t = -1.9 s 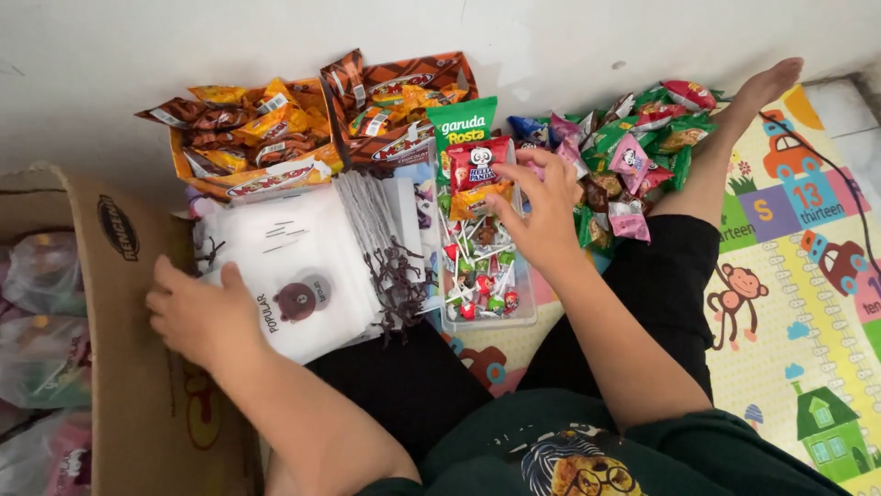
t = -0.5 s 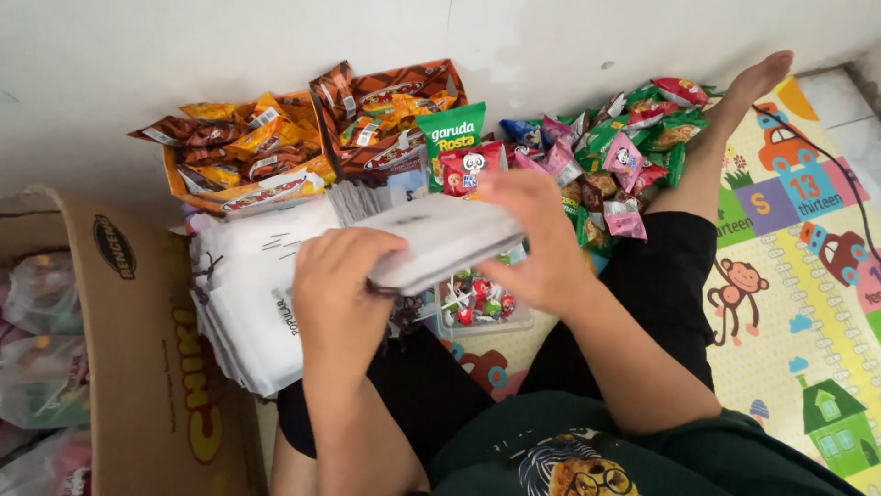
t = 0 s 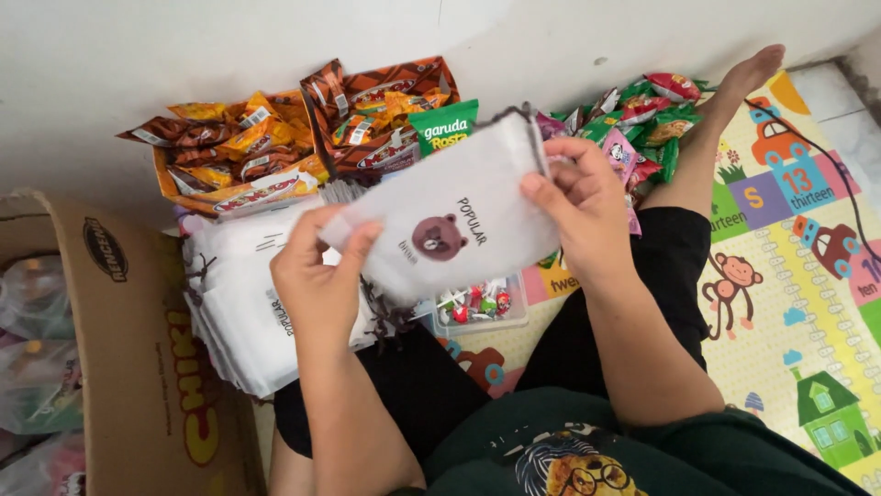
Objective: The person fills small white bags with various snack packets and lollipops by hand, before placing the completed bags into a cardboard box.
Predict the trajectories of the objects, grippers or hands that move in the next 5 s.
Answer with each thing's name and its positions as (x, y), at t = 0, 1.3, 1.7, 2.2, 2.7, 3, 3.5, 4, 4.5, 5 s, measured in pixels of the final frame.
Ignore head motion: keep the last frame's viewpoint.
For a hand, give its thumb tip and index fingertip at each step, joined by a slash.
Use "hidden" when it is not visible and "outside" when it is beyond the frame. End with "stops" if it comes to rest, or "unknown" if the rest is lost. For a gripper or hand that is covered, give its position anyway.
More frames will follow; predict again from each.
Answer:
translucent white drawstring bag with bear print: (443, 214) (380, 228) (384, 228) (374, 225) (356, 236) (356, 226) (360, 223) (371, 219) (405, 222) (457, 227)
green Garuda Rosta snack packet: (445, 130) (445, 130) (445, 130) (445, 130) (445, 130) (442, 138) (495, 153) (471, 213) (418, 210) (436, 216)
left hand: (376, 227)/(356, 217) (440, 216)/(425, 209) (439, 220)/(426, 212) (408, 225)/(415, 218) (408, 240)/(409, 210) (409, 239)/(411, 197) (411, 238)/(413, 196) (425, 240)/(424, 188) (473, 257)/(487, 213) (391, 209)/(314, 166)
right hand: (525, 176)/(541, 145) (440, 240)/(450, 200) (433, 250)/(441, 202) (459, 224)/(444, 213) (452, 170)/(456, 161) (450, 138)/(442, 100) (511, 148)/(565, 94) (472, 212)/(476, 198) (452, 241)/(446, 242) (472, 226)/(459, 209)

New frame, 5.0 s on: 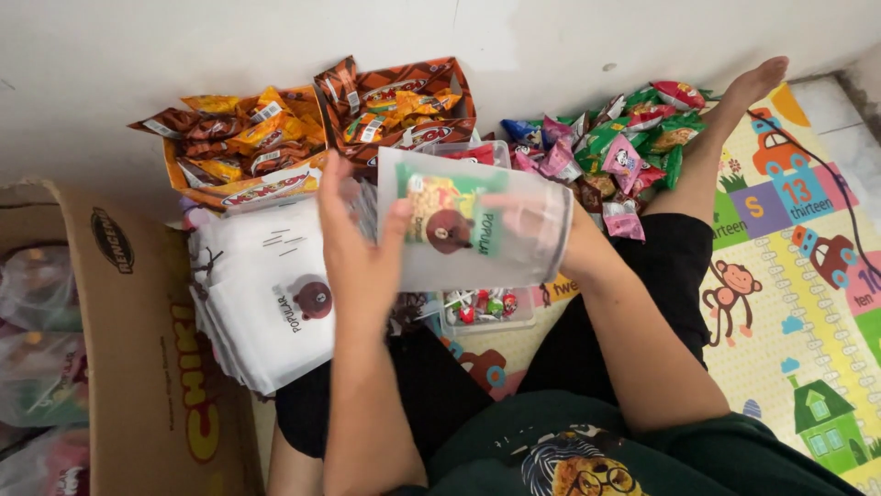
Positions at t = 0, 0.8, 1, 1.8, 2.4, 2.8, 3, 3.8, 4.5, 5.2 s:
translucent white drawstring bag with bear print: (468, 220) (465, 235) (388, 190) (389, 173) (389, 175) (428, 194) (439, 199) (464, 229) (468, 220) (473, 223)
green Garuda Rosta snack packet: (449, 208) (432, 218) (351, 189) (354, 180) (354, 182) (388, 190) (401, 192) (422, 206) (419, 205) (431, 197)
red Hello Panda snack packet: (472, 156) (472, 156) hidden hidden (497, 208) (578, 146) (553, 167) (479, 233) (472, 224) (454, 241)
left hand: (404, 200)/(329, 157) (451, 256)/(423, 204) (367, 212)/(333, 182) (362, 207)/(337, 180) (363, 205)/(338, 180) (391, 220)/(366, 186) (411, 224)/(381, 185) (420, 227)/(384, 181) (442, 245)/(400, 186) (447, 254)/(411, 187)
right hand: (483, 220)/(469, 204) (501, 229)/(481, 211) (527, 181)/(522, 165) (470, 211)/(472, 176) (490, 224)/(503, 193) (597, 137)/(612, 109) (576, 163)/(563, 143) (515, 246)/(504, 228) (500, 235)/(509, 209) (503, 255)/(499, 218)

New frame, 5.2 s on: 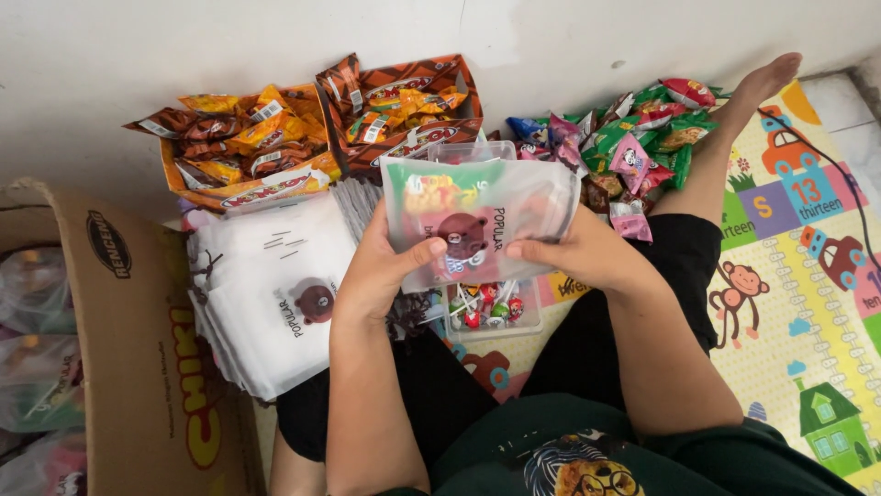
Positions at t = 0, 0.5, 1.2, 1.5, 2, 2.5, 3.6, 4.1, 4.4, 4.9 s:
translucent white drawstring bag with bear print: (479, 218) (472, 212) (408, 219) (402, 303) (428, 231) (441, 211) (488, 240) (488, 239) (492, 236) (495, 231)
green Garuda Rosta snack packet: (438, 192) (429, 195) (345, 198) (346, 250) (361, 212) (389, 201) (446, 202) (446, 200) (453, 201) (457, 191)
red Hello Panda snack packet: (464, 237) (454, 238) (414, 294) (397, 318) (403, 283) (410, 249) (453, 264) (456, 264) (464, 258) (481, 247)
small yellow-orange snack packet: (489, 269) (489, 269) (486, 259) (485, 256) (631, 204) (589, 223) hidden hidden hidden hidden
left hand: (453, 250)/(416, 180) (449, 250)/(414, 190) (333, 238)/(342, 184) (334, 262)/(339, 199) (361, 258)/(372, 196) (390, 242)/(398, 218) (434, 252)/(437, 218) (416, 232)/(436, 230) (419, 237)/(435, 219) (429, 237)/(438, 214)
right hand: (509, 251)/(505, 212) (509, 239)/(497, 225) (500, 242)/(493, 203) (495, 276)/(490, 242) (629, 203)/(726, 165) (593, 238)/(600, 219) (517, 275)/(515, 245) (517, 278)/(513, 247) (509, 278)/(505, 254) (525, 263)/(526, 247)

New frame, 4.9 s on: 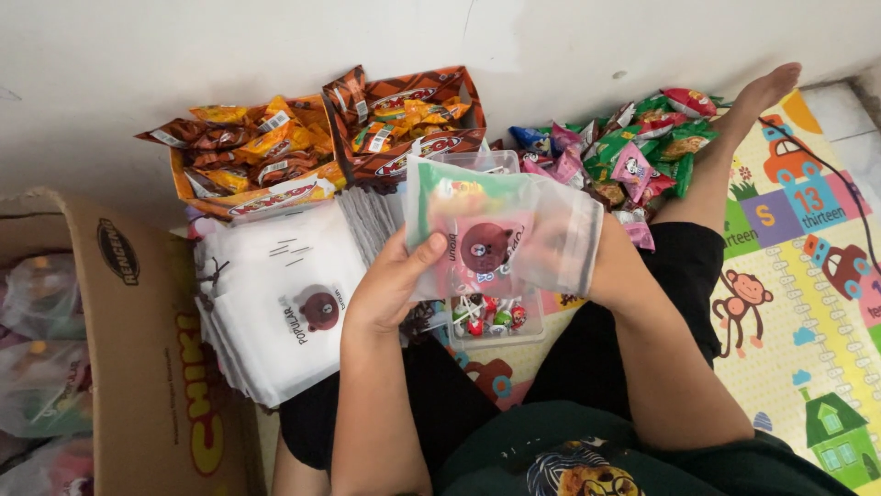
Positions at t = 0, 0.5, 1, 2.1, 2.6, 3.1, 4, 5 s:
translucent white drawstring bag with bear print: (498, 231) (498, 240) (500, 244) (519, 174) (549, 174) (529, 194) (506, 206) (496, 203)
green Garuda Rosta snack packet: (461, 193) (460, 208) (454, 211) (463, 187) (557, 201) (545, 226) (522, 210) (510, 197)
red Hello Panda snack packet: (485, 248) (477, 264) (470, 266) (517, 223) (494, 218) (473, 214) hidden hidden
small yellow-orange snack packet: hidden hidden hidden hidden (505, 158) (495, 204) (475, 215) (454, 201)
left hand: (433, 238)/(442, 215) (472, 278)/(457, 213) (481, 283)/(456, 216) (521, 241)/(481, 184) (532, 268)/(532, 208) (506, 247)/(481, 194) (484, 279)/(436, 185) (450, 238)/(454, 236)
right hand: (528, 263)/(529, 247) (516, 272)/(513, 251) (537, 254)/(532, 228) (653, 140)/(602, 140) (547, 188)/(554, 159) (535, 214)/(550, 164) (543, 196)/(552, 161) (561, 213)/(565, 206)

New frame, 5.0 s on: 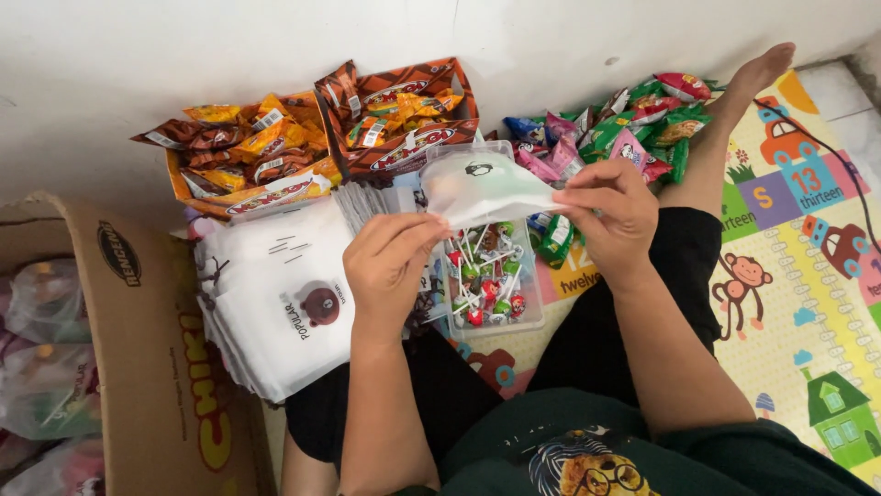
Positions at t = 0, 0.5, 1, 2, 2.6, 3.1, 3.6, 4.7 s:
translucent white drawstring bag with bear print: (489, 190) (484, 207) (486, 230) (517, 246) (515, 207) (494, 222) (478, 198) (453, 201)
green Garuda Rosta snack packet: (502, 183) (491, 196) (493, 208) hidden (497, 168) (472, 221) (455, 200) (419, 194)
red Hello Panda snack packet: hidden hidden hidden (507, 227) (514, 200) (500, 216) (488, 230) (457, 198)
small yellow-orange snack packet: (447, 190) (445, 200) (454, 213) hidden hidden (513, 215) hidden hidden
left hand: (444, 226)/(448, 224) (458, 257)/(436, 235) (460, 224)/(414, 186) (496, 227)/(473, 161) (490, 265)/(431, 164) (496, 266)/(446, 168) (490, 250)/(451, 204) (437, 268)/(371, 179)
right hand: (554, 198)/(558, 191) (590, 168)/(541, 173) (505, 206)/(521, 175) (509, 236)/(512, 174) (553, 204)/(543, 148) (505, 260)/(502, 206) (545, 173)/(533, 146) (519, 213)/(530, 173)

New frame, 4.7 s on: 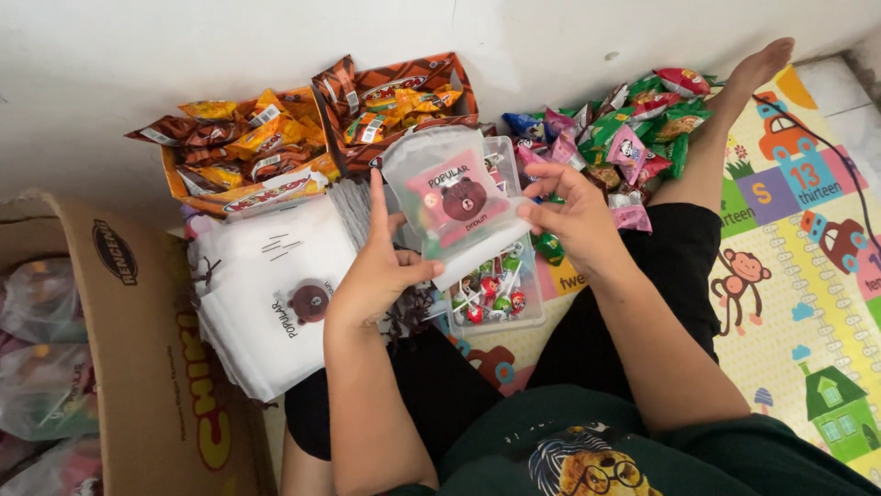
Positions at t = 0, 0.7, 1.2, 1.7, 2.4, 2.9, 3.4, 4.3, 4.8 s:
translucent white drawstring bag with bear print: (452, 200) (454, 212) (455, 212) (504, 264) (410, 180) (412, 175) (389, 184) (489, 223) (498, 222)
green Garuda Rosta snack packet: (417, 193) (414, 205) (431, 216) (469, 240) (380, 204) (380, 189) (404, 203) (454, 232) (486, 216)
red Hello Panda snack packet: (456, 197) (457, 208) (474, 237) (497, 278) (442, 194) (442, 196) (377, 195) (508, 223) hidden
small yellow-orange snack packet: hidden hidden (500, 183) (532, 250) (470, 155) (443, 149) (416, 144) (481, 183) (522, 208)
green lollipop with white stick: hidden hidden hidden hidden hidden hidden (504, 225) (489, 255) (495, 236)
left hand: (436, 268)/(369, 178) (459, 216)/(380, 184) (474, 274)/(439, 197) (491, 285)/(474, 217) (449, 238)/(395, 193) (444, 237)/(388, 186) (378, 198)/(376, 190) (475, 243)/(443, 194) (474, 271)/(468, 207)
right hand: (518, 211)/(529, 172) (491, 235)/(488, 207) (503, 281)/(526, 186) (508, 262)/(507, 202) (524, 222)/(530, 204) (510, 215)/(512, 194) (503, 260)/(511, 256) (548, 236)/(540, 239) (563, 180)/(570, 193)

